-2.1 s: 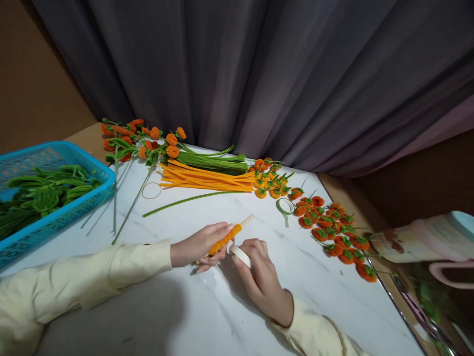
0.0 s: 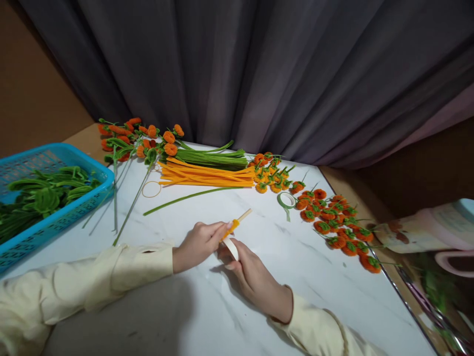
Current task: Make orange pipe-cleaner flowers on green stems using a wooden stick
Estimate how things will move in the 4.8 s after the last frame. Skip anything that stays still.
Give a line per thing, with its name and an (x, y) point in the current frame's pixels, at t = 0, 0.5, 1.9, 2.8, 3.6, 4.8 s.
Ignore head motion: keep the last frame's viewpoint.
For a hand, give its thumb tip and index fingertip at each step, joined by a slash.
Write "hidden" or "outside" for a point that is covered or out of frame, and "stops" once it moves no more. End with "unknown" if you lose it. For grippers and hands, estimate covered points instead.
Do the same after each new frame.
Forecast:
white tape roll: (230, 249) (238, 246) (245, 239) (246, 239) (241, 243) (241, 245)
left hand: (230, 226)/(230, 241) (234, 218)/(231, 227) (233, 230)/(242, 225) (228, 227)/(238, 216) (229, 236)/(246, 223) (229, 236)/(240, 225)
right hand: (233, 265)/(220, 242) (237, 256)/(229, 242) (247, 246)/(237, 241) (243, 245)/(236, 241) (238, 254)/(230, 258) (243, 249)/(246, 267)

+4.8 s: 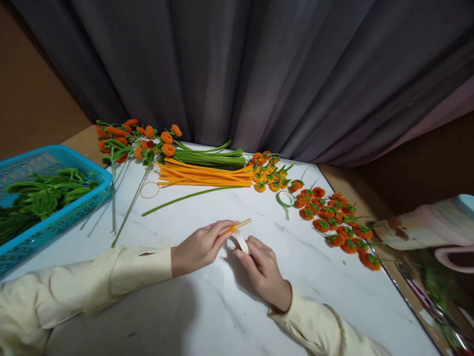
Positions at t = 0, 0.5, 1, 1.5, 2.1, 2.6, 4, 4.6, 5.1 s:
wooden stick: (227, 231) (227, 232) (228, 233) (228, 232) (228, 231) (228, 233) (218, 229) (221, 238) (218, 238)
orange pipe-cleaner coil: (230, 230) (231, 232) (231, 233) (231, 231) (230, 230) (232, 232) (217, 231) (221, 238) (218, 238)
left hand: (227, 235)/(238, 224) (227, 237)/(241, 225) (226, 239)/(243, 227) (227, 237)/(240, 219) (227, 236)/(238, 221) (227, 239)/(243, 225) (230, 217)/(236, 216) (230, 217)/(234, 218) (230, 210)/(231, 215)
right hand: (240, 248)/(245, 266) (240, 250)/(243, 267) (239, 252)/(245, 269) (243, 249)/(252, 268) (241, 248)/(246, 266) (238, 251)/(240, 266) (243, 247)/(237, 251) (247, 243)/(234, 235) (238, 242)/(229, 236)

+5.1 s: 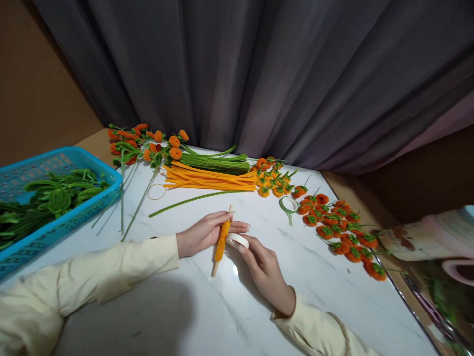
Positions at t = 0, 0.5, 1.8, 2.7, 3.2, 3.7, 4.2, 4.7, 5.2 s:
wooden stick: (222, 241) (219, 242) (219, 243) (215, 247) (216, 248) (212, 235) (217, 221) (264, 230) (268, 230)
orange pipe-cleaner coil: (222, 241) (219, 242) (219, 243) (215, 249) (214, 252) (211, 235) (216, 226) (262, 237) (265, 238)
white tape roll: (238, 241) (235, 244) (234, 245) (229, 248) (228, 251) (265, 217) (245, 214) hidden hidden
left hand: (235, 214)/(235, 219) (236, 217)/(235, 219) (232, 212)/(232, 216) (238, 211)/(233, 226) (239, 212)/(235, 228) (225, 195)/(224, 214) (230, 187)/(219, 203) (294, 198)/(275, 225) (292, 209)/(288, 232)
right hand: (242, 246)/(233, 239) (240, 250)/(231, 244) (238, 250)/(229, 244) (233, 255)/(225, 245) (234, 260)/(222, 247) (273, 216)/(273, 217) (257, 229)/(263, 217) (240, 252)/(226, 260) (246, 242)/(231, 268)

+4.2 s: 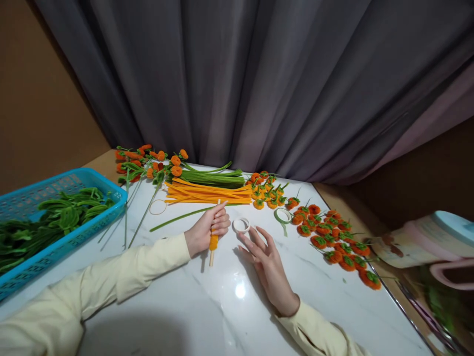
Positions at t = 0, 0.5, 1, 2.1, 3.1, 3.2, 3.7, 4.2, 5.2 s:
wooden stick: (215, 233) (255, 239) (258, 240) (260, 245) (253, 261) (257, 261) (258, 260) (247, 212) (249, 212)
orange pipe-cleaner coil: (214, 237) (255, 246) (259, 247) hidden (255, 257) (258, 260) (260, 258) (259, 266) (256, 270)
white tape roll: (241, 225) hidden hidden (246, 217) (246, 217) (246, 217) (246, 217) (246, 217) (258, 225)
left hand: (226, 201)/(217, 216) (280, 209)/(266, 234) (281, 219)/(280, 241) (275, 240)/(264, 256) (272, 236)/(276, 250) (271, 235)/(275, 250) (269, 224)/(269, 240) (249, 179)/(254, 195) (246, 195)/(246, 206)
right hand: (252, 239)/(258, 228) (235, 261)/(223, 270) (241, 252)/(228, 278) (246, 249)/(246, 278) (256, 237)/(252, 255) (254, 237)/(257, 258) (253, 238)/(261, 258) (248, 248)/(258, 266) (248, 242)/(249, 264)

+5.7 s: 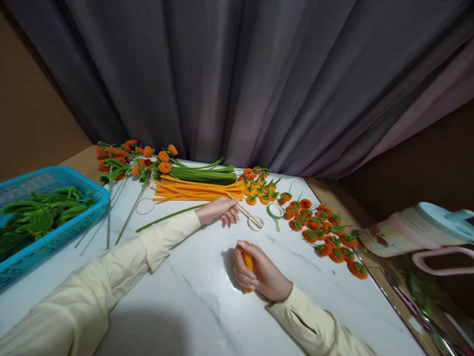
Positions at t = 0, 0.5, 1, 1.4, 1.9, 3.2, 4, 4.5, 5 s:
orange pipe-cleaner coil: (248, 268) (244, 261) (212, 251) (142, 272) (136, 285) (145, 290) (232, 266) (233, 265) (230, 251)
green pipe-cleaner stem: (179, 212) (179, 212) (179, 212) (179, 212) (138, 215) (237, 184) (258, 323) (262, 314) (262, 315)
left hand: (243, 199)/(240, 211) (246, 209)/(242, 219) (213, 238)/(215, 235) (166, 241)/(173, 249) (164, 241)/(173, 250) (160, 262)/(169, 255) (233, 234)/(239, 245) (239, 249)/(238, 258) (236, 252)/(237, 250)
right hand: (237, 240)/(246, 267) (241, 253)/(234, 242) (202, 255)/(199, 220) (169, 227)/(161, 222) (156, 215)/(156, 216) (200, 151)/(200, 146) (233, 284)/(228, 299) (239, 283)/(231, 293) (241, 272)/(228, 282)

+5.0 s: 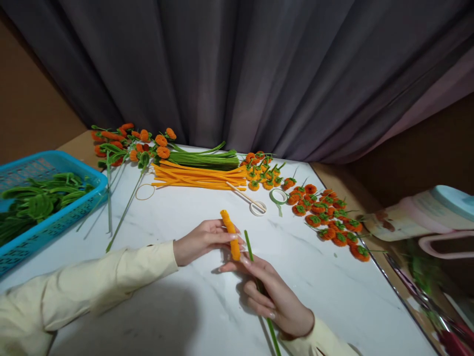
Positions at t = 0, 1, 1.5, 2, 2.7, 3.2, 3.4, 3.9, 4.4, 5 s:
orange pipe-cleaner coil: (232, 234) (226, 221) (228, 228) (226, 224) (225, 223) (225, 229) (226, 229) (227, 232) (228, 236) (224, 229)
green pipe-cleaner stem: (263, 295) (261, 294) (263, 297) (260, 296) (256, 295) (255, 295) (255, 295) (253, 293) stops
left hand: (238, 235)/(239, 234) (235, 222)/(233, 223) (240, 233)/(235, 232) (238, 227)/(234, 226) (236, 226)/(234, 225) (226, 209)/(230, 218) (229, 213)/(232, 227) (232, 217)/(231, 227) (234, 221)/(231, 230) (229, 214)/(228, 224)
right hand: (242, 254)/(229, 264) (243, 253)/(235, 276) (244, 253)/(233, 270) (242, 255)/(234, 275) (242, 257)/(236, 276) (242, 257)/(237, 278) (242, 258)/(236, 279) (241, 257)/(235, 276) stops

